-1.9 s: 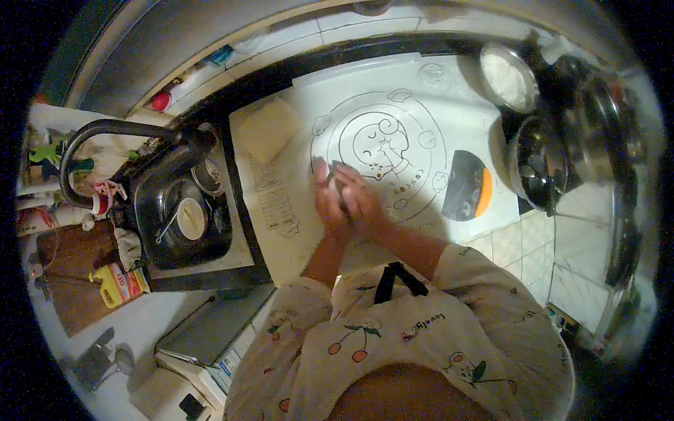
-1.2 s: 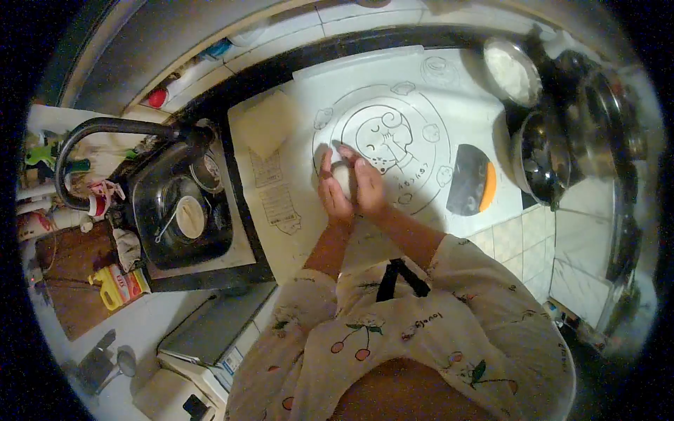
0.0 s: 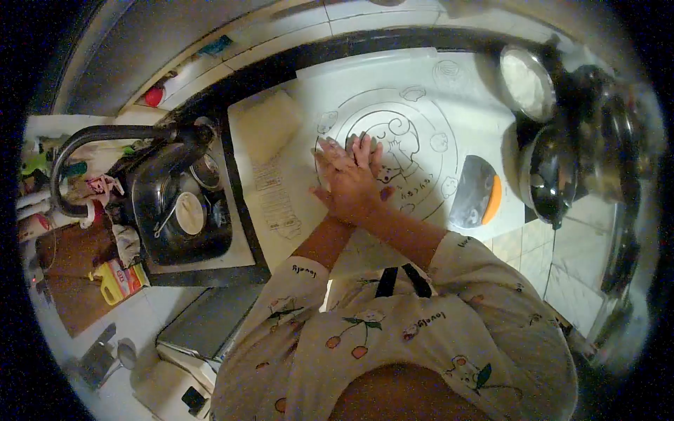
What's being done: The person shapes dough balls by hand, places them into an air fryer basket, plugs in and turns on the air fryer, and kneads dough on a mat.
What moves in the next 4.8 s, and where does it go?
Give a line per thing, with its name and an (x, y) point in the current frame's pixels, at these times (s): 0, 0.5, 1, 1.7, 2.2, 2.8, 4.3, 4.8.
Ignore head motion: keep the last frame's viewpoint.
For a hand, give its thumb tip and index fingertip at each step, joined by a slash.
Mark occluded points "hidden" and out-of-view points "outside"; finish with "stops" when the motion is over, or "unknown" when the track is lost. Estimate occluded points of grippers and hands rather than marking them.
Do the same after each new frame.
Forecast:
round dough ball: hidden (352, 194) (384, 247) (390, 274) (387, 250) (376, 183) (370, 178) (361, 178)
left hand: (396, 188)/(377, 143) (351, 197)/(333, 163) (377, 256)/(378, 253) (355, 273)/(382, 239) (368, 255)/(388, 221) (340, 196)/(341, 174) (341, 179)/(349, 155) (364, 198)/(349, 164)
right hand: (319, 181)/(324, 153) (397, 193)/(398, 179) (406, 228)/(379, 227) (395, 303)/(383, 287) (420, 230)/(431, 181) (388, 179)/(385, 168) (389, 150)/(377, 144) (382, 157)/(365, 151)

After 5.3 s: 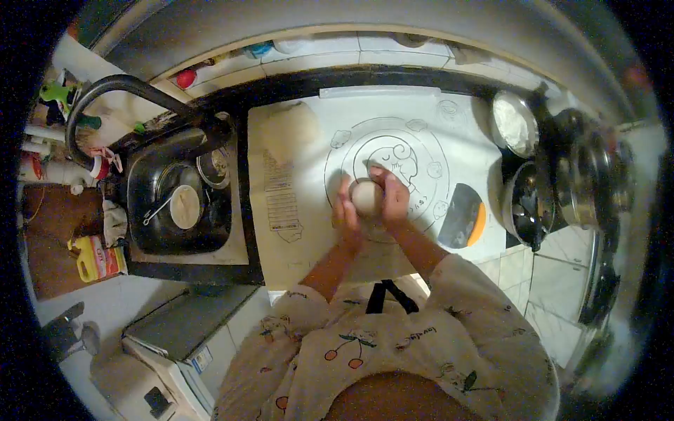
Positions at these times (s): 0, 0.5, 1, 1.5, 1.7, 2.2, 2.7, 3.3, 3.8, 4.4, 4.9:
round dough ball: (365, 197) (368, 195) (364, 196) (360, 198) (359, 198) (362, 231) (311, 316) (236, 375) (221, 358) (367, 185) (364, 173)
left hand: (348, 199)/(349, 179) (359, 189)/(361, 170) (317, 207)/(321, 190) (273, 237)/(281, 219) (266, 251)/(276, 234) (279, 289)/(278, 272) (306, 324)/(299, 299) (240, 381)/(227, 369) (227, 361)/(208, 352) (162, 413)/(170, 418) (154, 415)/(156, 410)
right hand: (393, 177)/(374, 174) (377, 181)/(366, 171) (340, 187)/(350, 155) (357, 189)/(363, 167) (353, 210)/(362, 180) (365, 248)/(364, 224) (314, 321)/(299, 298) (235, 375)/(226, 363) (215, 357)/(217, 347) (370, 179)/(365, 178) (355, 187)/(360, 164)

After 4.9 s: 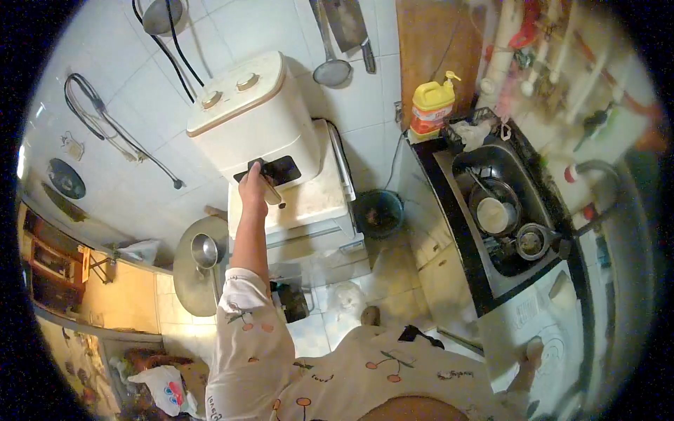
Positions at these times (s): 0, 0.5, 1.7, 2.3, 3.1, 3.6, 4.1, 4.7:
black air fryer basket: (270, 174) (271, 174) (493, 291) (521, 281) (504, 283) (521, 281) stops
round foil tray: hidden hidden (505, 296) (528, 283) (531, 283) (535, 289) (575, 292) (614, 271)
left hand: (257, 161)/(263, 168) (257, 163)/(263, 169) (443, 328)/(445, 326) (479, 297)/(480, 291) (471, 290)/(470, 283) (513, 271)/(509, 260) (528, 263)/(523, 259) (540, 268)/(534, 260)
right hand: (525, 345)/(536, 341) (533, 342)/(536, 341) (537, 355)/(533, 356) (560, 319)/(565, 311) (557, 301)/(562, 298) (561, 313)/(561, 313) (597, 332)/(599, 333) unknown

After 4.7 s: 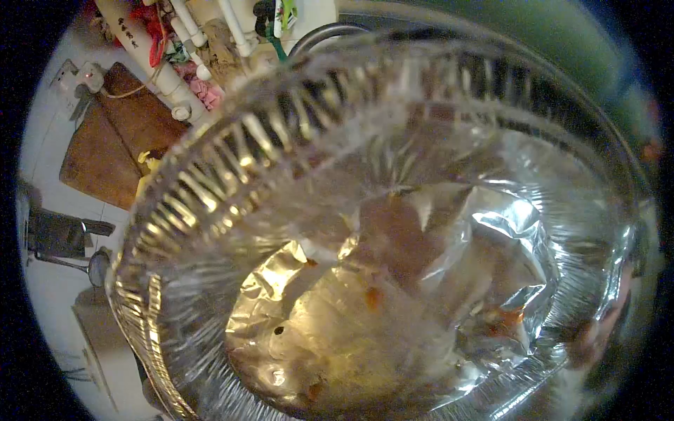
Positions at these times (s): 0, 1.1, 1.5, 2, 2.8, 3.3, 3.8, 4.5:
round dough ball: hidden (463, 227) (463, 227) (463, 227) (470, 233) (459, 216) (343, 230) (342, 232)
round foil tray: (379, 258) (218, 219) (234, 221) stops
left hand: (254, 370)/(242, 367) (213, 254)/(215, 263) (228, 254)/(232, 259) (226, 258)/(235, 261) (240, 282)/(241, 281) (270, 275)/(268, 273) (268, 295)/(265, 292) (276, 281)/(271, 276)
right hand: (577, 334)/(591, 294) (458, 217)/(458, 206) (454, 226)/(455, 218) (480, 239)/(490, 230) (463, 239)/(476, 226) (458, 213)/(455, 203) (338, 227)/(342, 219) (346, 235)/(348, 221)

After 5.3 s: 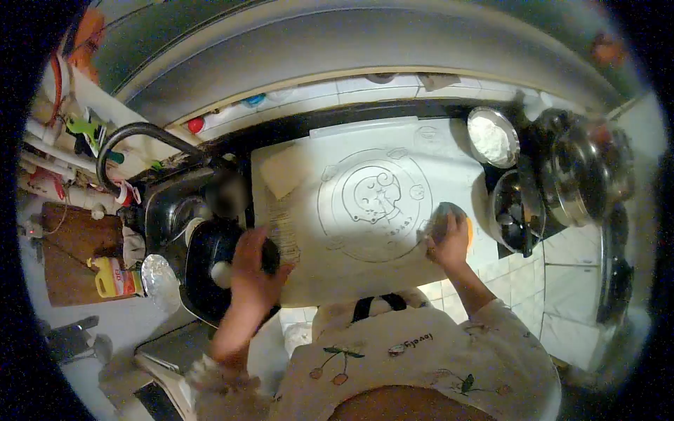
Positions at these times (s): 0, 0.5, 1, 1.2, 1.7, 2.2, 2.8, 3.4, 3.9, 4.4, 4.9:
large dough lump: (283, 171) (293, 164) (314, 184) (348, 211) (358, 229) (353, 226) (338, 228) (337, 222) (343, 210) (295, 191) (303, 203)
small dough piece: hidden hidden hidden hidden hidden hidden hidden hidden (399, 227) (421, 227) (370, 221)
gray and orange dough scraper: (450, 225) (449, 230) (438, 232) (442, 225) stops
left hand: (289, 265)/(265, 229) (307, 185)/(284, 146) (316, 194)/(308, 175) (343, 226)/(338, 203) (358, 242)/(347, 221) (358, 236)/(347, 218) (370, 223)/(367, 213) (375, 226)/(374, 217) (375, 205)/(375, 198) (319, 186)/(318, 164) (367, 193)/(385, 180)
right hand: (433, 236)/(451, 211) (458, 236)/(471, 216) (454, 216)/(456, 208) (447, 189)/(452, 176) (364, 239)/(357, 216) (391, 236)/(387, 219) (376, 233)/(380, 224) (376, 238)/(384, 228) (396, 230)/(393, 227) (418, 232)/(413, 226) (360, 226)/(370, 193)

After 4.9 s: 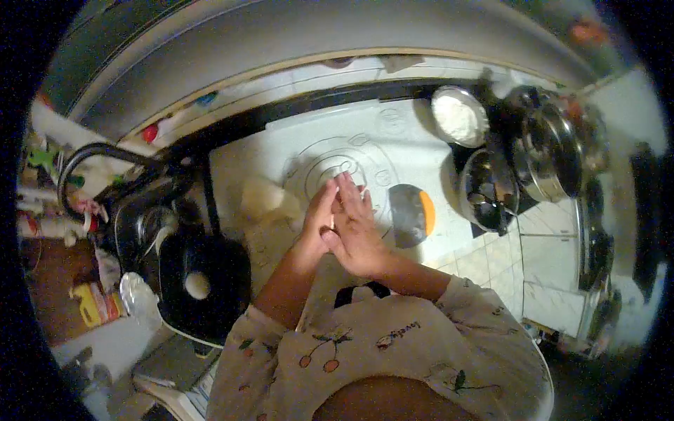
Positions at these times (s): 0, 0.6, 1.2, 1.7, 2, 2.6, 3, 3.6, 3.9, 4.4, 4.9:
small dough piece: (335, 219) (345, 229) (334, 238) (365, 228) hidden hidden hidden (352, 207) hidden hidden hidden
left hand: (329, 190)/(347, 173) (303, 194)/(350, 168) (315, 209)/(352, 192) (276, 222)/(297, 203) (259, 245)/(267, 224) (276, 257)/(271, 241) (290, 262)/(285, 251) (354, 214)/(346, 189) (364, 224)/(353, 198) (345, 240)/(342, 232) (345, 237)/(347, 230)
right hand: (324, 226)/(332, 189) (339, 213)/(336, 176) (321, 275)/(313, 244) (355, 230)/(354, 210) (315, 225)/(314, 198) (345, 237)/(345, 218) (344, 220)/(337, 201) (395, 210)/(403, 190) (355, 206)/(354, 201) (337, 211)/(340, 213) (346, 212)/(345, 212)

